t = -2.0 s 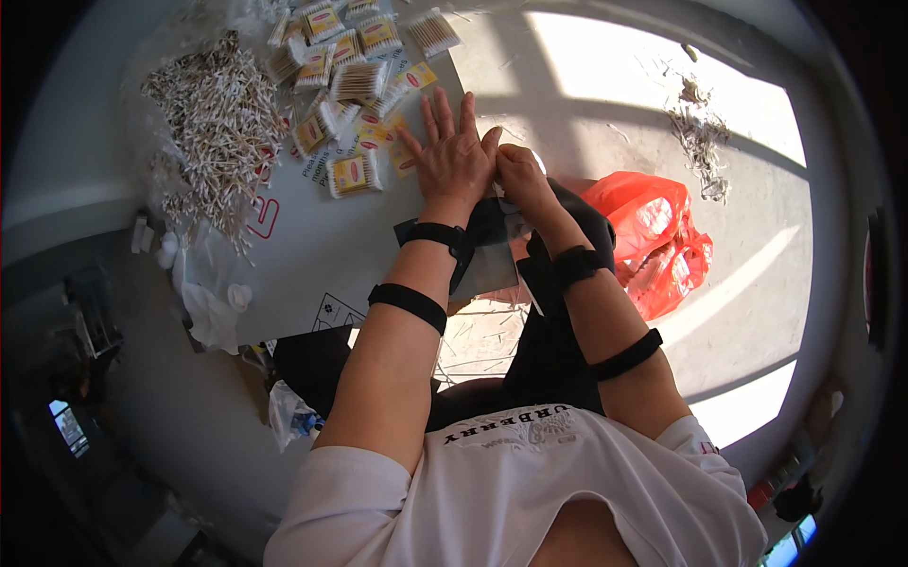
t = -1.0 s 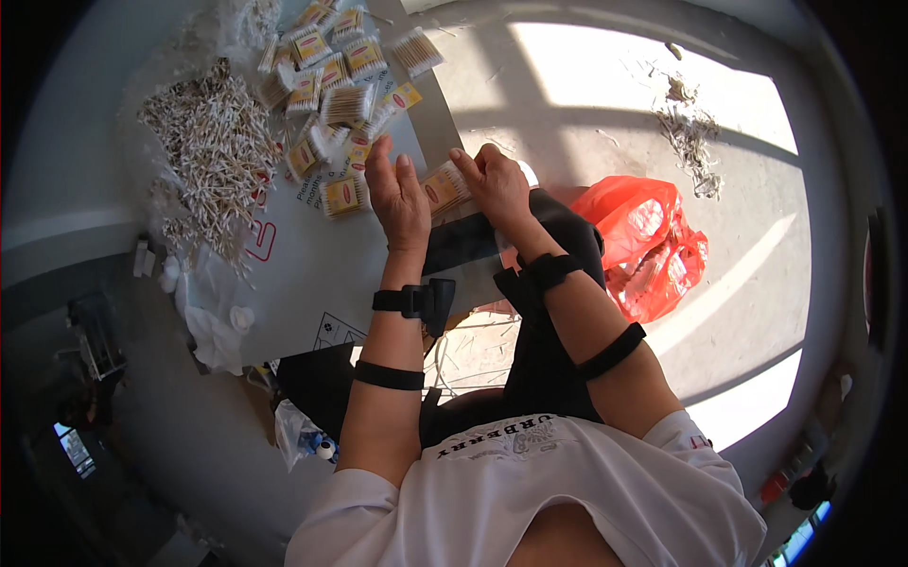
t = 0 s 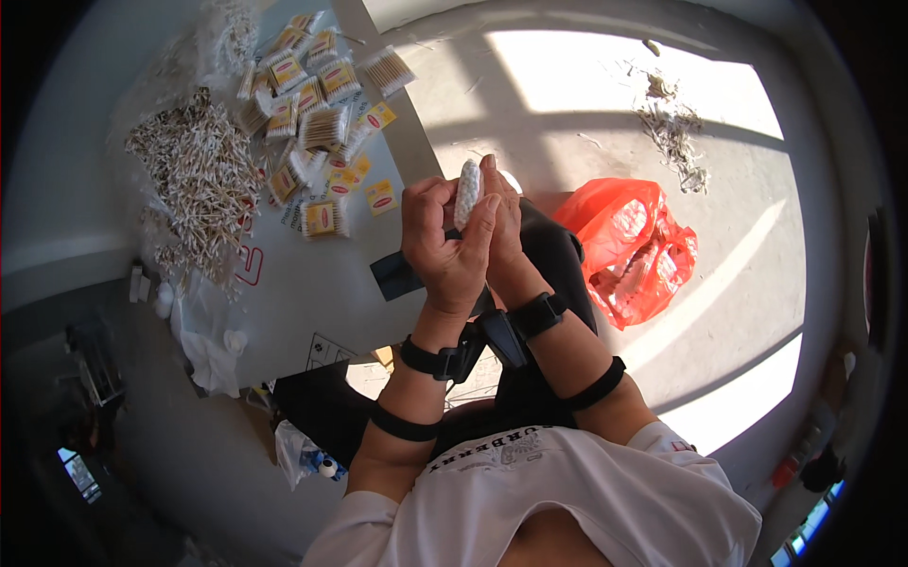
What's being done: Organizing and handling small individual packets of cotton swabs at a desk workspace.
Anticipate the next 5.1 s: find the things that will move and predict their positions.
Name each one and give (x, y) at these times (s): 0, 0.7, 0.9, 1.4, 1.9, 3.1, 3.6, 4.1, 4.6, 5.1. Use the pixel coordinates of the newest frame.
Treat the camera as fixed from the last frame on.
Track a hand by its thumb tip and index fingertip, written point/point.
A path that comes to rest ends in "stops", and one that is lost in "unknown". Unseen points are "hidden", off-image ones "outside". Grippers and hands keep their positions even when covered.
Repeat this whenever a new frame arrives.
clear cotton swab packet with yellow label: (468, 194) (466, 192) (470, 203) (460, 202) (443, 204) (444, 209) (458, 194) (483, 190) (477, 210) (464, 222)
left hand: (490, 197)/(459, 190) (492, 199)/(462, 216) (490, 197)/(459, 216) (453, 177)/(431, 202) (409, 165)/(402, 159) (421, 155)/(411, 141) (457, 191)/(446, 203) (510, 201)/(485, 207) (484, 193)/(483, 180) (452, 187)/(461, 193)
right hand: (492, 158)/(461, 183) (488, 165)/(462, 184) (492, 165)/(466, 182) (489, 158)/(474, 176) (460, 161)/(459, 187) (461, 172)/(465, 195) (489, 156)/(469, 176) (493, 152)/(475, 177) (474, 165)/(455, 184) (465, 172)/(454, 192)

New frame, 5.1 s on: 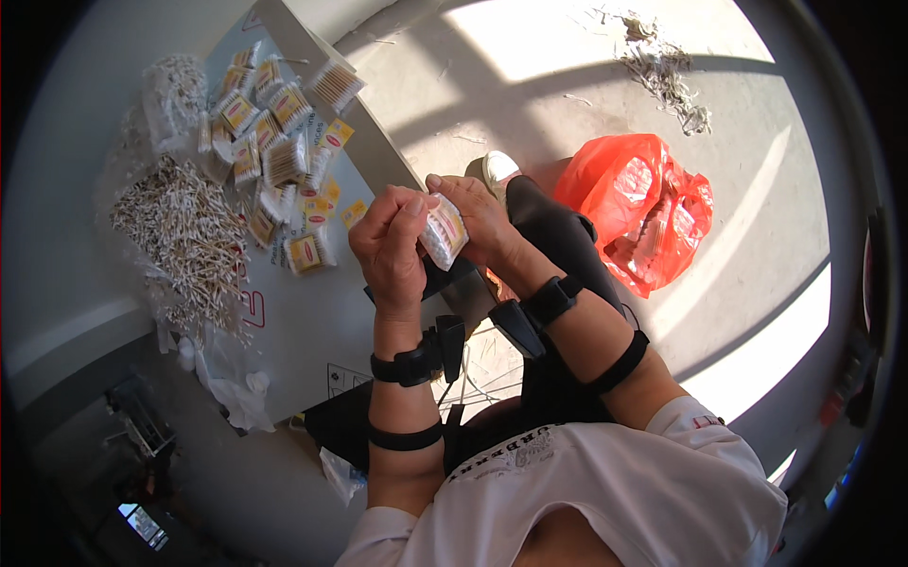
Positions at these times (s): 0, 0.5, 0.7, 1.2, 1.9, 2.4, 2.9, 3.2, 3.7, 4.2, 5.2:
clear cotton swab packet with yellow label: (443, 231) (449, 228) (447, 227) (446, 235) (420, 214) (418, 212) (415, 206) (420, 212) (418, 193) (412, 199) (429, 193)
left hand: (415, 201)/(428, 203) (470, 247)/(438, 204) (482, 260)/(440, 199) (411, 206)/(429, 207) (398, 201)/(410, 224) (374, 198)/(392, 222) (371, 204)/(392, 220) (385, 199)/(402, 217) (384, 201)/(408, 219) (369, 194)/(392, 209) (433, 194)/(421, 210)
right hand: (436, 173)/(428, 198) (438, 171)/(432, 197) (434, 172)/(426, 194) (426, 180)/(420, 205) (450, 157)/(446, 190) (443, 166)/(444, 196) (426, 191)/(428, 200) (432, 175)/(433, 193) (435, 178)/(438, 192) (437, 175)/(434, 190) (459, 159)/(435, 172)

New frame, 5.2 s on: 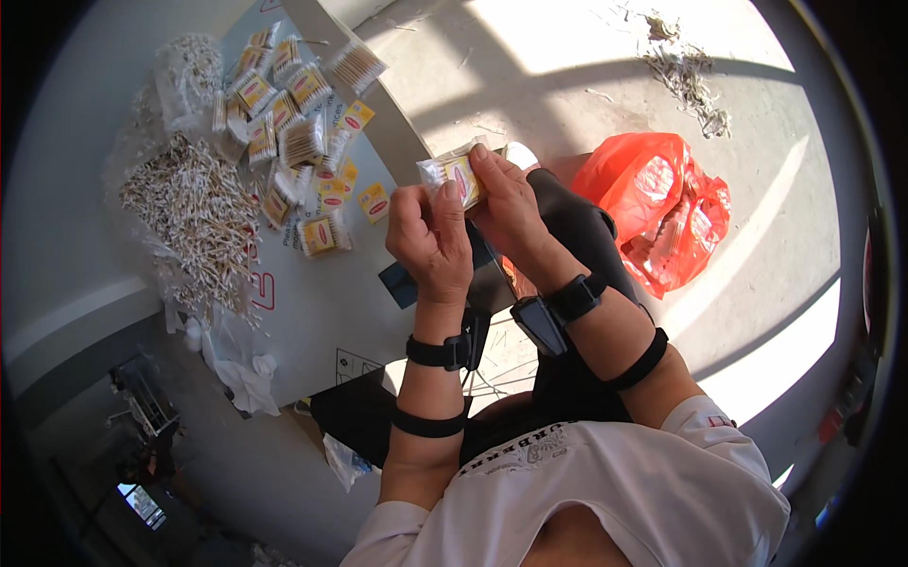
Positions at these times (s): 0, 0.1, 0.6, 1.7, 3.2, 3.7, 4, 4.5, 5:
clear cotton swab packet with yellow label: (454, 177) (453, 177) (443, 181) hidden (249, 188) stops
clear cotton swab packet with yellow label: (231, 135) (231, 135) (231, 135) (231, 135) (224, 144) (227, 140) (348, 171) (427, 194) (442, 190)
left hand: (454, 180)/(440, 196) (475, 189)/(443, 188) (459, 170)/(438, 171) (451, 151)/(413, 119) (241, 180)/(221, 148) (236, 160)/(225, 139) (360, 187)/(346, 183) (372, 181)/(369, 175) (398, 128)/(415, 113)
right hand: (482, 146)/(455, 158) (485, 148)/(449, 158) (475, 154)/(435, 161) (447, 169)/(455, 175) (469, 138)/(463, 163) (448, 153)/(451, 172) (443, 155)/(436, 191) (460, 167)/(463, 183) (455, 183)/(462, 190)

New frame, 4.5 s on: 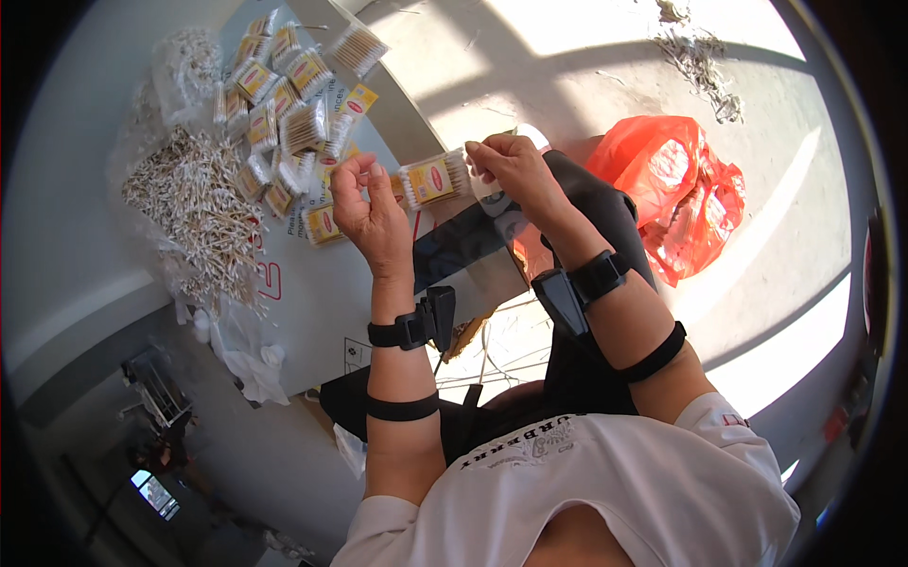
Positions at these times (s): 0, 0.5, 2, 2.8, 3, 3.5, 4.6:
clear cotton swab packet with yellow label: (433, 179) (449, 173) (427, 154) (435, 176) (457, 172) hidden (451, 172)
left hand: (375, 165)/(372, 160) (400, 110)/(419, 95) (408, 155)/(410, 158) (392, 154)/(366, 143) (428, 129)/(406, 99) (474, 128)/(431, 95) (452, 163)/(439, 138)
right hand: (468, 150)/(471, 167) (462, 166)/(470, 174) (458, 143)/(454, 152) (457, 155)/(463, 172) (464, 156)/(466, 170) (474, 173)/(474, 179) (436, 154)/(443, 158)

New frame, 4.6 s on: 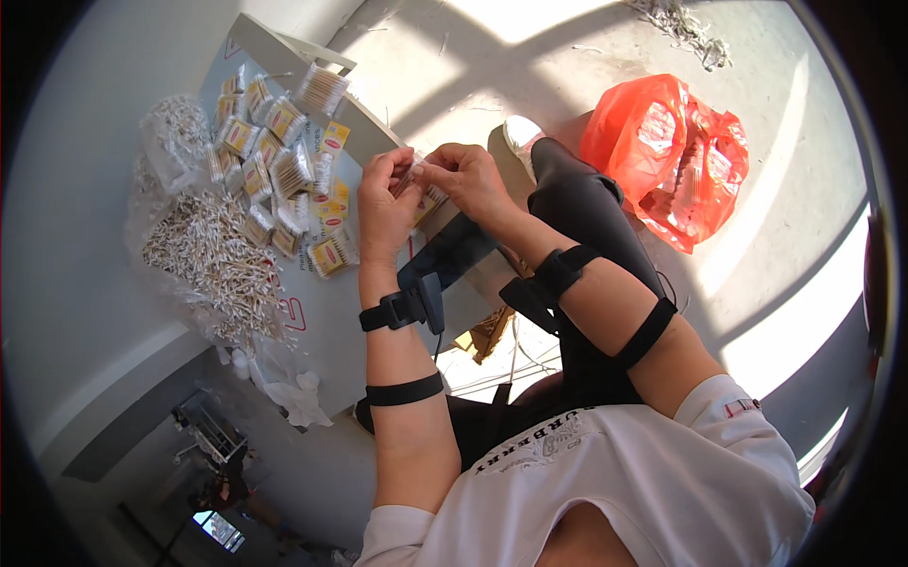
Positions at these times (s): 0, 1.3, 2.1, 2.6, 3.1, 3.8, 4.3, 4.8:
clear cotton swab packet with yellow label: (423, 191) (427, 190) (424, 193) (415, 197) (421, 191) (415, 195) (416, 183) (401, 185)
left hand: (432, 178)/(416, 157) (459, 208)/(402, 176) (461, 211)/(395, 181) (435, 209)/(371, 187) (467, 216)/(401, 186) (379, 232)/(355, 217) (397, 183)/(406, 195) (358, 182)/(382, 193)
right hand: (417, 172)/(426, 174) (418, 156)/(432, 165) (420, 157)/(431, 170) (419, 159)/(441, 166) (428, 175)/(447, 185) (430, 170)/(448, 177) (438, 159)/(448, 175) (427, 156)/(435, 170)

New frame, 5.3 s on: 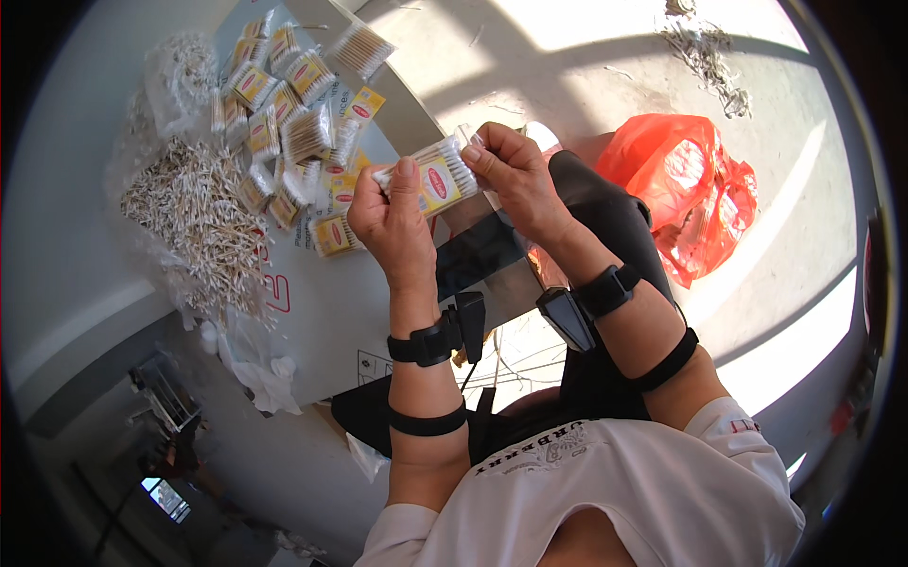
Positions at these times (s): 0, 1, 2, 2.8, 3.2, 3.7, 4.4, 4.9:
left hand: (393, 158)/(405, 172) (453, 182)/(434, 165) (444, 198)/(435, 184) (430, 202)/(422, 180) (434, 192)/(423, 175) (440, 194)/(427, 183) (433, 190)/(431, 179) (431, 180)/(426, 178)
right hand: (464, 146)/(469, 163) (462, 183)/(452, 166) (459, 194)/(456, 186) (455, 192)/(447, 178) (451, 192)/(442, 175) (452, 191)/(450, 181) (460, 183)/(451, 171) (459, 182)/(459, 176)

